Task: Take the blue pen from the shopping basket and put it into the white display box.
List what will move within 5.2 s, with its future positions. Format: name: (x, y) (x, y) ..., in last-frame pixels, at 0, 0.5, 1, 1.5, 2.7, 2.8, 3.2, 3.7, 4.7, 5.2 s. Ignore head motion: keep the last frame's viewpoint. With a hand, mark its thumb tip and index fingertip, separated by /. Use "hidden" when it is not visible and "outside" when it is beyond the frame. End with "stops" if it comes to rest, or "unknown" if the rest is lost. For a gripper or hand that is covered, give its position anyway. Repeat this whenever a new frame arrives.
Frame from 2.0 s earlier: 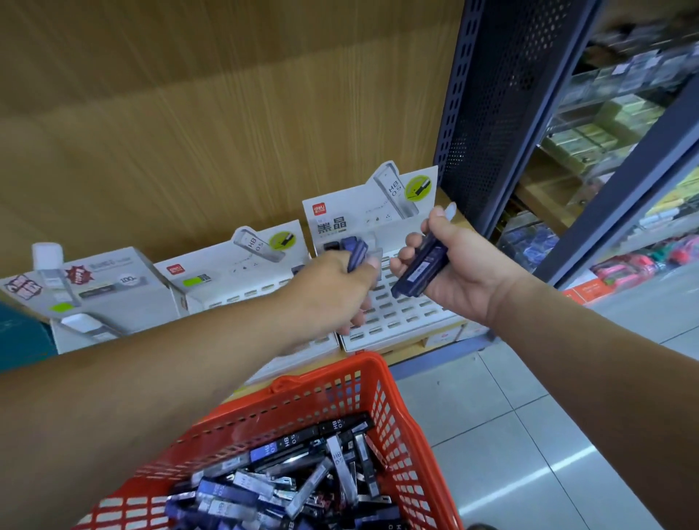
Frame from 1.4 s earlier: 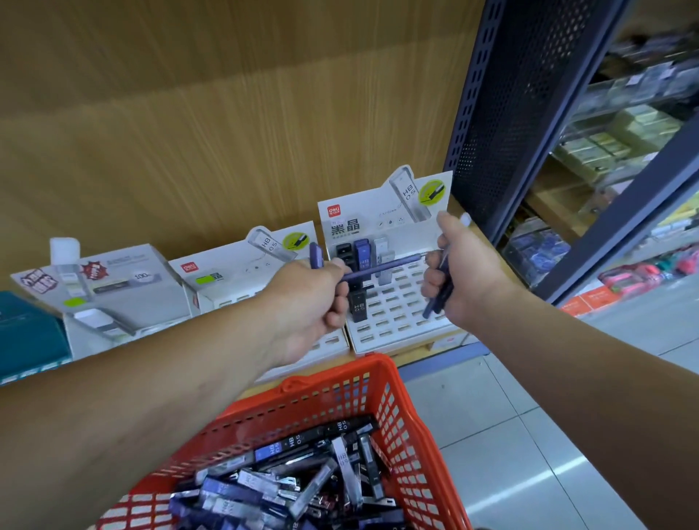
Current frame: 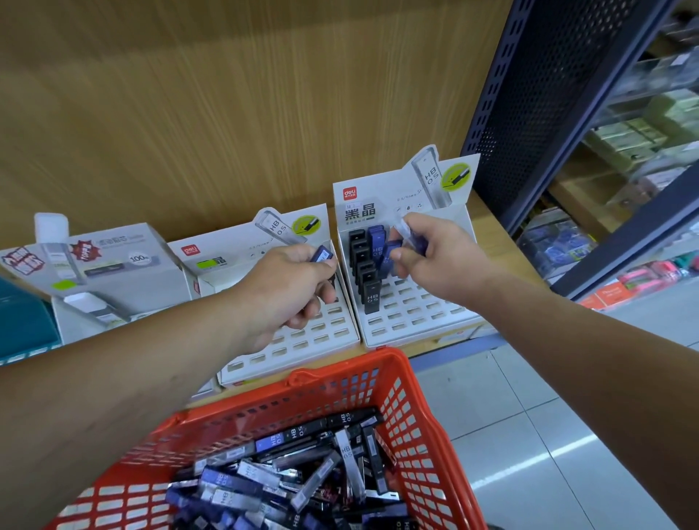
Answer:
blue lead refill case: (321, 256) (320, 258) (389, 290) (357, 303) (381, 233) (372, 224) (309, 208) (308, 212) (379, 244) (311, 238)
blue lead refill case: hidden (440, 269) (441, 274) (417, 295) (386, 256) (382, 256) (343, 232) (348, 231) (387, 269) (386, 273)
blue lead refill case: hidden (442, 275) (451, 269) hidden (418, 257) (413, 257) (389, 257) (387, 259) stops
black lead refill case: hidden (450, 278) (457, 266) (487, 284) hidden hidden hidden hidden (475, 316) hidden
clear lead refill case: (405, 232) (435, 223) (461, 230) hidden (470, 234) (462, 232) (419, 233) (412, 248) hidden hidden
left hand: (331, 262)/(338, 268) (326, 274)/(332, 273) (436, 305)/(421, 324) (399, 327)/(379, 331) (390, 247)/(376, 254) (387, 232)/(369, 239) (332, 219)/(331, 226) (333, 221)/(337, 225) (380, 250)/(368, 265) (328, 246)/(323, 256)
right hand: (400, 251)/(395, 248) (429, 173)/(426, 242) (450, 209)/(447, 230) (487, 193)/(493, 235) (431, 243)/(435, 234) (422, 244)/(425, 234) (395, 241)/(390, 239) (391, 255)/(383, 250) (424, 238)/(435, 271) (387, 243)/(379, 235)

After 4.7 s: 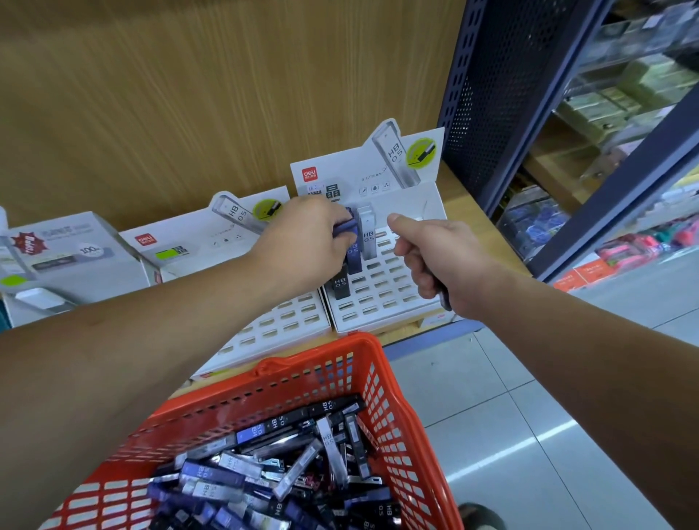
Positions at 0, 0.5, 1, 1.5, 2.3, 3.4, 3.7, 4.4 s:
blue lead refill case: (344, 226) (272, 222) (253, 243) (274, 235) (280, 245) (265, 233) (264, 253) (263, 230)
black lead refill case: (443, 296) hidden hidden hidden hidden hidden (362, 260) (353, 249)
clear lead refill case: hidden hidden (349, 234) (337, 235) (306, 256) (334, 232) (343, 225) hidden
left hand: (346, 233)/(332, 248) (290, 229)/(285, 240) (265, 242)/(274, 228) (273, 237)/(282, 226) (266, 246)/(277, 240) (253, 236)/(267, 230) (263, 250)/(260, 252) (259, 230)/(264, 236)
right hand: (390, 218)/(402, 251) (352, 225)/(344, 217) (315, 232)/(316, 237) (308, 239)/(309, 239) (283, 252)/(291, 254) (293, 182)/(314, 228) (307, 170)/(303, 221) (317, 201)/(311, 201)

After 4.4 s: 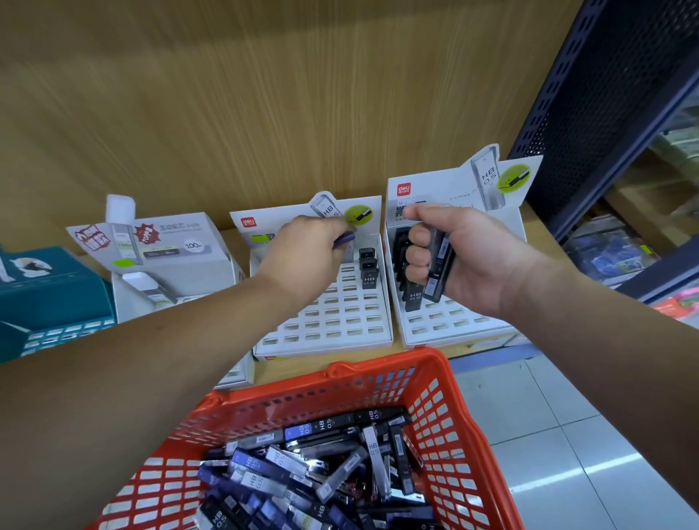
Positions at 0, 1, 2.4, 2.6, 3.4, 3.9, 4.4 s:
blue lead refill case: (343, 238) (343, 209) (356, 233) (360, 236) (358, 237) (339, 242) (320, 247)
black lead refill case: (439, 267) (393, 207) (369, 245) stops
clear lead refill case: hidden hidden (422, 326) (418, 325) (412, 314) (400, 317) (388, 320)
left hand: (340, 238)/(343, 243) (363, 218)/(365, 218) (361, 236)/(358, 242) (364, 237)/(361, 246) (371, 250)/(373, 242) (360, 251)/(378, 254) (309, 246)/(320, 235)
right hand: (409, 217)/(403, 216) (457, 186)/(445, 183) (389, 324)/(411, 346) (393, 322)/(397, 326) (385, 318)/(384, 312) (372, 237)/(379, 264) (360, 321)/(365, 289)

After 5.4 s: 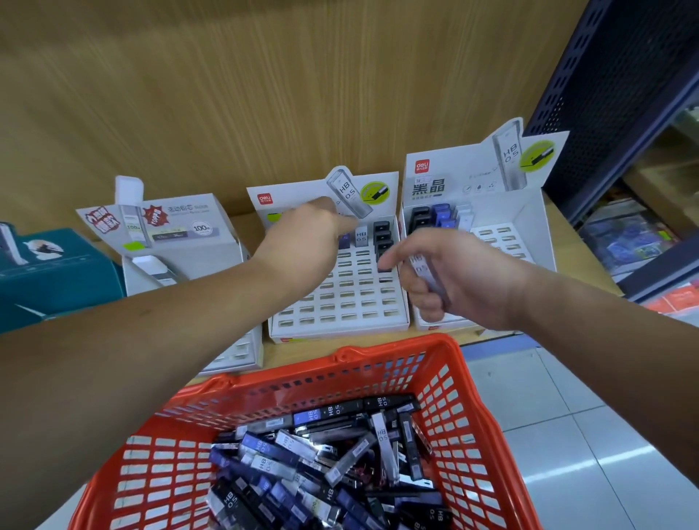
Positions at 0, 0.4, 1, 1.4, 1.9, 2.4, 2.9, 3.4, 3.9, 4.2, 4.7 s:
clear lead refill case: (428, 278) (414, 227) (367, 231) (361, 240) stops
bunch of assorted refill cases: hidden hidden hidden hidden hidden hidden (284, 498) (284, 498) (284, 498) (302, 483) (299, 464)
pair of blue and black refill cases: hidden hidden hidden hidden hidden hidden hidden hidden (365, 485) (360, 476) (364, 445)
left hand: (326, 231)/(350, 229) (317, 241)/(349, 220) (338, 283)/(346, 214) (337, 283)/(341, 217) (333, 287)/(340, 222) (282, 392)/(285, 367) outside/(269, 461) (293, 526)/(285, 428) (287, 517)/(300, 453) (301, 505)/(300, 458) (300, 488)/(296, 436)
right hand: (395, 259)/(384, 275) (403, 187)/(368, 195) (363, 226)/(364, 215) (365, 223)/(358, 219) (369, 227)/(364, 229) (339, 387)/(357, 363) outside/(387, 461) (377, 521)/(397, 439) (357, 506)/(378, 447) (356, 494)/(366, 453) (367, 477)/(360, 461)

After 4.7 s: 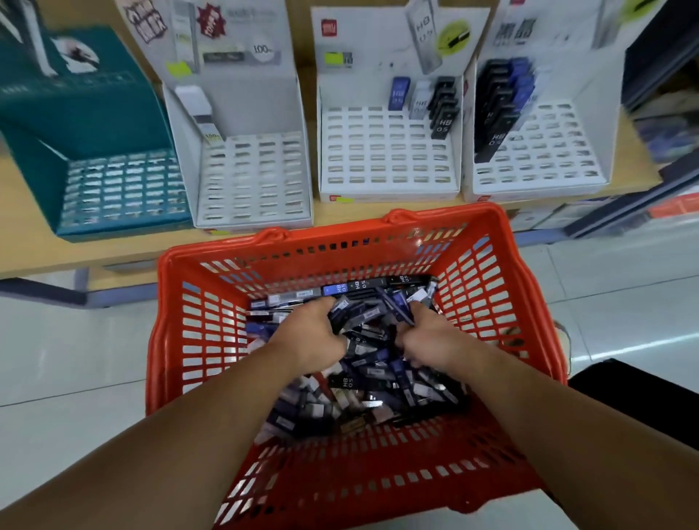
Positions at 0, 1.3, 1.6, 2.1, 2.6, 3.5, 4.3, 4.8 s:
bunch of assorted refill cases: (347, 315) outside outside outside (544, 77) (496, 127) (514, 128) (498, 137)
pair of blue and black refill cases: (398, 308) (609, 85) (604, 174) (645, 40) outside (563, 86) (572, 46) (634, 32)
blue lead refill case: hidden (589, 64) (526, 62) (549, 100) (662, 125) (527, 122) (540, 112) (540, 112)
blue lead refill case: hidden outside outside outside outside (493, 87) (512, 85) (541, 71)
blue lead refill case: hidden outside outside outside (547, 62) (495, 125) (518, 126) (499, 135)
left hand: (343, 337)/(334, 301) (558, 16)/(527, 53) outside/(489, 5) (555, 8)/(523, 43) (585, 93)/(530, 119) (510, 162)/(491, 170) (528, 164)/(504, 170) (515, 164)/(501, 173)
right hand: (400, 332)/(392, 321) (507, 119)/(595, 194) (523, 166)/(600, 223) (563, 74)/(569, 107) (696, 94)/outside (544, 116)/(541, 110) (533, 59)/(521, 78) (582, 42)/(560, 67)

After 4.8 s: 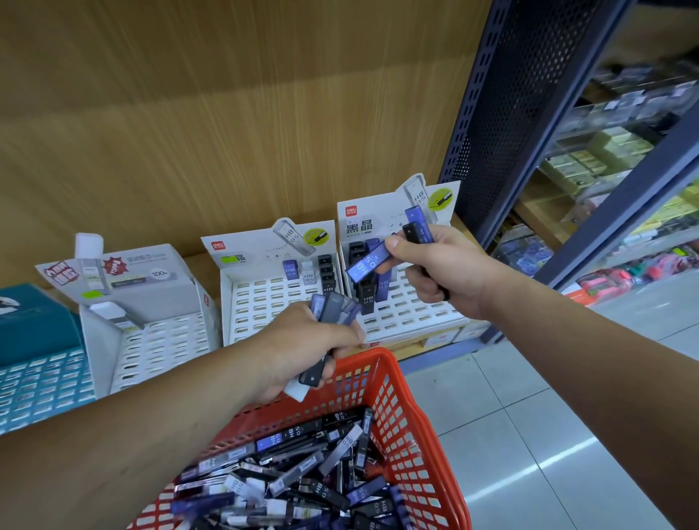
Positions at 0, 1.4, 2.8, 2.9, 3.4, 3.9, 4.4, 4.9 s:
bunch of assorted refill cases: (324, 333) (266, 320) (265, 327) (266, 328) (249, 314) (283, 301) (302, 306) (287, 306)
pair of blue and black refill cases: (421, 235) (297, 256) (300, 258) (303, 253) (325, 258) (354, 280) (423, 251) (407, 259)
blue lead refill case: (370, 261) (283, 277) hidden hidden (285, 276) (285, 276) (285, 276) hidden
blue lead refill case: (348, 313) (279, 318) (288, 317) (289, 323) (300, 306) (326, 309) (410, 281) (387, 286)
clear lead refill case: hidden hidden (286, 293) (291, 294) (289, 291) (315, 279) (343, 288) (335, 290)
left hand: (365, 333)/(357, 341) (277, 336)/(271, 341) (300, 313)/(308, 313) (303, 312)/(311, 313) (283, 298)/(290, 298) (314, 286)/(316, 298) (331, 286)/(334, 313) (321, 288)/(321, 297)
right hand: (391, 242)/(385, 256) (292, 267)/(288, 266) (273, 271)/(298, 288) (276, 269)/(300, 284) (303, 280)/(310, 287) (338, 315)/(334, 306) (407, 267)/(415, 280) (395, 277)/(394, 274)

